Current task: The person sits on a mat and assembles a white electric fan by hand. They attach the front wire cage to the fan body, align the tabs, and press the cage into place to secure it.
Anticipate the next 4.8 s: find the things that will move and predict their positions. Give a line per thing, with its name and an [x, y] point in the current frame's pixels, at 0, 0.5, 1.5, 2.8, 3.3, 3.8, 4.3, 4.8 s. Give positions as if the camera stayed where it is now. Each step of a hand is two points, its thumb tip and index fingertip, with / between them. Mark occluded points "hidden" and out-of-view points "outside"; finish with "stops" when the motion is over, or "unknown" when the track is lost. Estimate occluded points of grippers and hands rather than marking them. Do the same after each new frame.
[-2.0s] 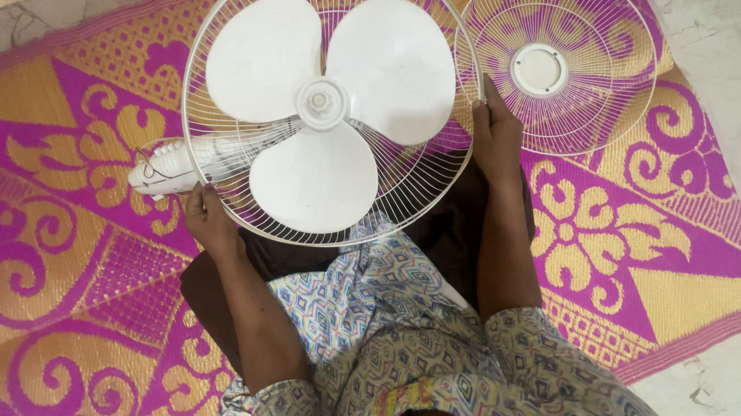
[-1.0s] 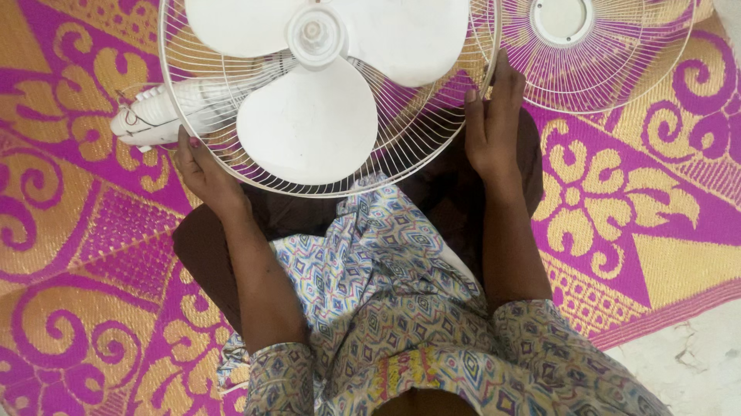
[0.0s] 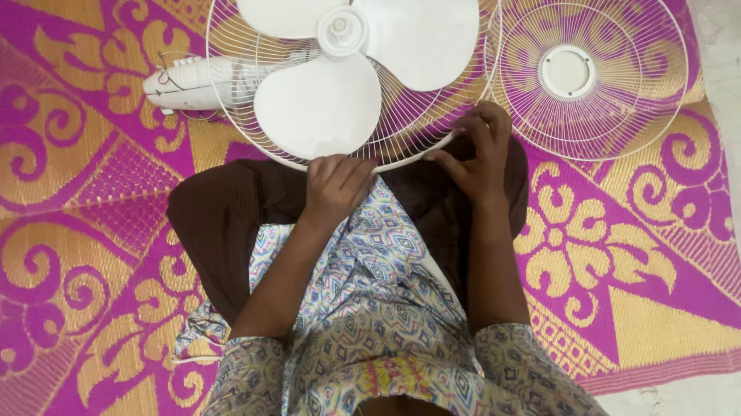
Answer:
white fan with blades and rear cage: [342, 32] [351, 46] [348, 51] [348, 21] stops
white plastic cage rim ring: [354, 29] [362, 33] [387, 56] [364, 30] stops
left hand: [373, 173]/[373, 160] [376, 181]/[381, 169] [319, 171]/[321, 158] [230, 109]/[211, 85] [233, 110]/[215, 86] [226, 110]/[209, 86] stops
right hand: [427, 155]/[460, 128] [492, 107]/[494, 95] [529, 49]/[548, 13] [519, 10]/outside [517, 20]/outside [516, 16]/outside stops

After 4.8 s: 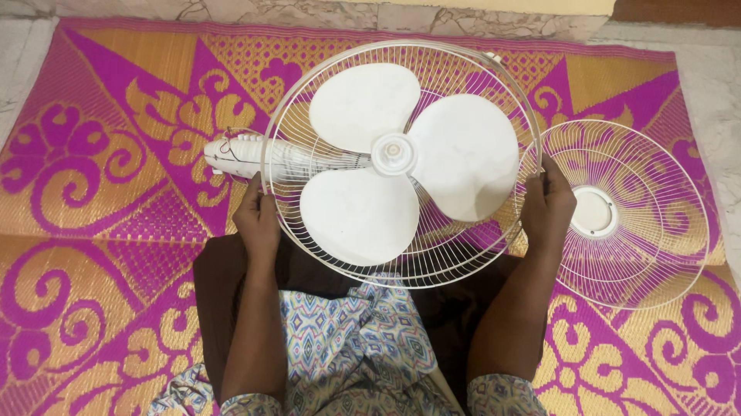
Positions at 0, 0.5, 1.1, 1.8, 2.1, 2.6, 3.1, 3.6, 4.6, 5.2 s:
right hand: [533, 178]/[543, 155] [534, 178]/[544, 155] [531, 176]/[543, 155] [531, 175]/[543, 154] [532, 175]/[542, 154] [532, 180]/[540, 156] [531, 185]/[540, 163] [530, 190]/[541, 168] [534, 189]/[544, 168] [523, 196]/[537, 172]

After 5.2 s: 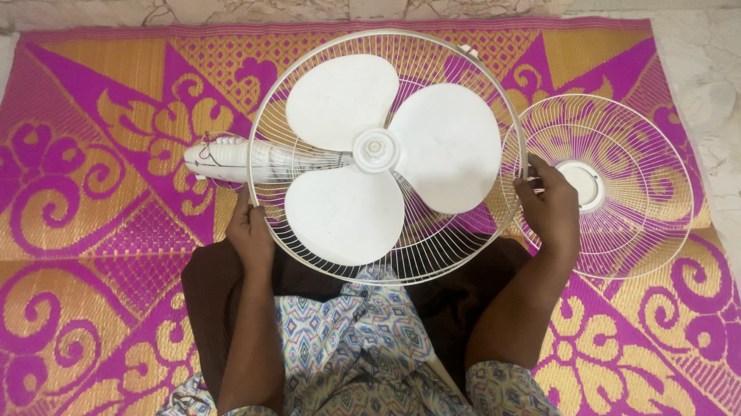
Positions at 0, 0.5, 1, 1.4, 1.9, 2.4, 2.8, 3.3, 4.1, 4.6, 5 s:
white fan with blades and rear cage: [375, 151] [377, 152] [377, 149] [375, 142] stops
white plastic cage rim ring: [388, 157] [388, 157] [386, 152] [383, 143] stops
left hand: [258, 207]/[249, 181] [259, 207]/[250, 180] [260, 208]/[253, 179] [259, 202]/[248, 168] [263, 198]/[248, 164] [264, 198]/[248, 163] [262, 200]/[248, 164] [262, 200]/[247, 164] [260, 203]/[248, 168] [260, 203]/[247, 171] [256, 203]/[244, 173]
right hand: [516, 180]/[528, 154] [513, 187]/[527, 156] [512, 191]/[524, 159] [503, 187]/[521, 160] [497, 193]/[514, 167] [497, 195]/[515, 167] [499, 195]/[515, 165] [499, 194]/[512, 166] [495, 196]/[514, 168] [490, 207]/[504, 186] [454, 252]/[467, 231]

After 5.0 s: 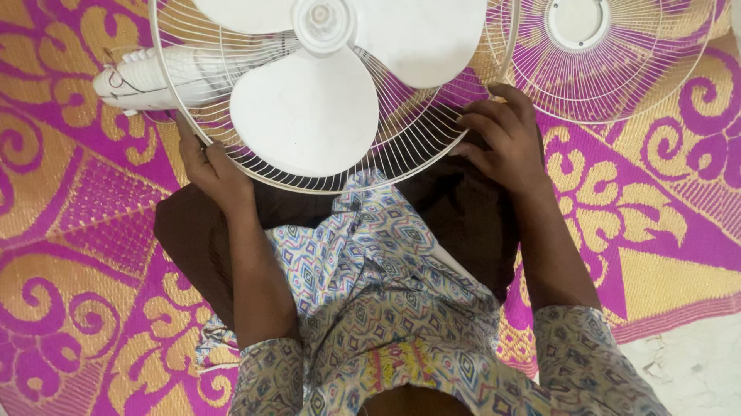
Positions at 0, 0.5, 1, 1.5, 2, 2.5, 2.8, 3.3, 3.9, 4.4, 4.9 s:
white plastic cage rim ring: [333, 21] [334, 15] [331, 15] [329, 15] [344, 33] [350, 18] [350, 19] outside [356, 30] [363, 31] [355, 23]
left hand: [211, 147]/[179, 114] [213, 146]/[181, 120] [403, 182]/[382, 162] [386, 175]/[390, 172] [392, 181]/[398, 176] [379, 174]/[392, 166] [371, 179]/[378, 170] [291, 156]/[218, 152] [237, 141]/[205, 120] [243, 141]/[208, 116] [257, 151]/[210, 127]
right hand: [451, 148]/[463, 121] [462, 130]/[467, 119] [466, 122]/[467, 119] [453, 129]/[465, 116] [454, 152]/[463, 112] [503, 66]/[525, 40] [513, 64]/[534, 34] [504, 58]/[530, 24] [502, 53]/[531, 10] [504, 40]/outside outside

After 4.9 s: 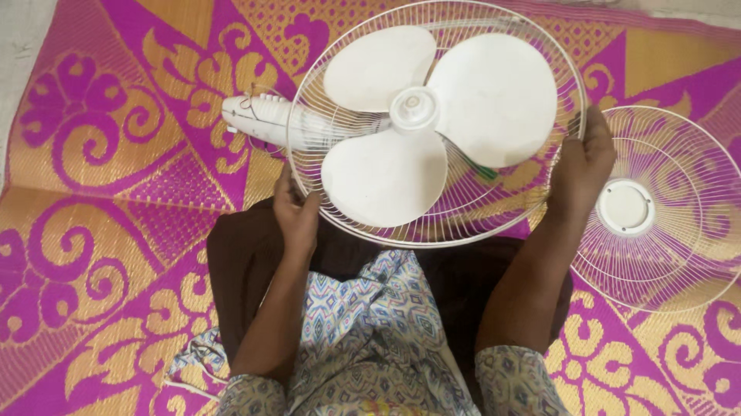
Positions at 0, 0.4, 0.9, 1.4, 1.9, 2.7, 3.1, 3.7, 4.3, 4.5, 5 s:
white fan with blades and rear cage: [413, 111] [401, 117] [396, 123] [406, 133] [413, 132] [418, 140] [420, 141] [420, 142] [423, 142] [421, 143] [415, 140]
white plastic cage rim ring: [438, 129] [417, 133] [410, 140] [414, 124] [420, 123] [425, 145] [427, 147] [430, 146] [432, 146] [432, 146] [420, 143]
left hand: [319, 191]/[291, 160] [290, 168]/[283, 157] [269, 140]/[273, 135] [282, 134]/[281, 121] [287, 134]/[288, 120] [290, 136]/[289, 122] [289, 135]/[289, 120] [286, 126]/[291, 117] stops
right hand: [572, 140]/[586, 96] [561, 152]/[579, 114] [557, 146]/[581, 127] [544, 81]/[561, 77] [497, 7]/outside [390, 2]/outside [352, 20]/[362, 16] [367, 10]/[374, 10] [370, 13]/[379, 13] [375, 12]/[386, 12] [459, 11]/[464, 4]

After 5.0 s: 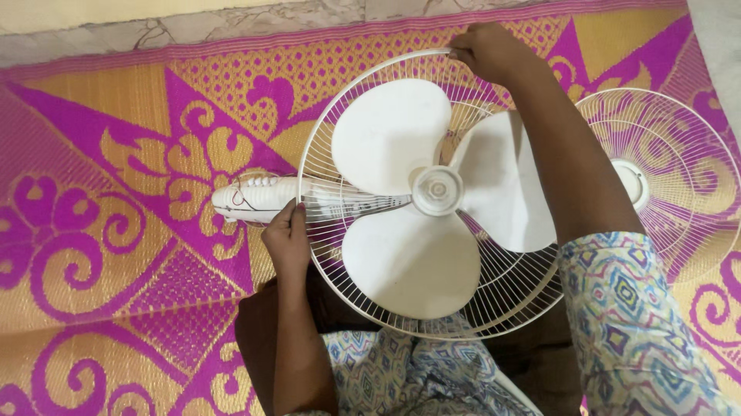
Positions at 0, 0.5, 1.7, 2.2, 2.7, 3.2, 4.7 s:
white fan with blades and rear cage: [437, 191] [434, 192] [432, 202] [430, 205] [431, 204] [430, 203] [418, 185]
white plastic cage rim ring: [442, 193] [442, 194] [444, 197] [444, 198] [445, 199] [443, 198] [432, 181]
right hand: [449, 55]/[452, 47] [489, 60]/[489, 56] [552, 118]/[552, 111] [558, 112]/[559, 111] [562, 112]/[557, 107] [559, 110]/[561, 106] [563, 232]/[562, 227]

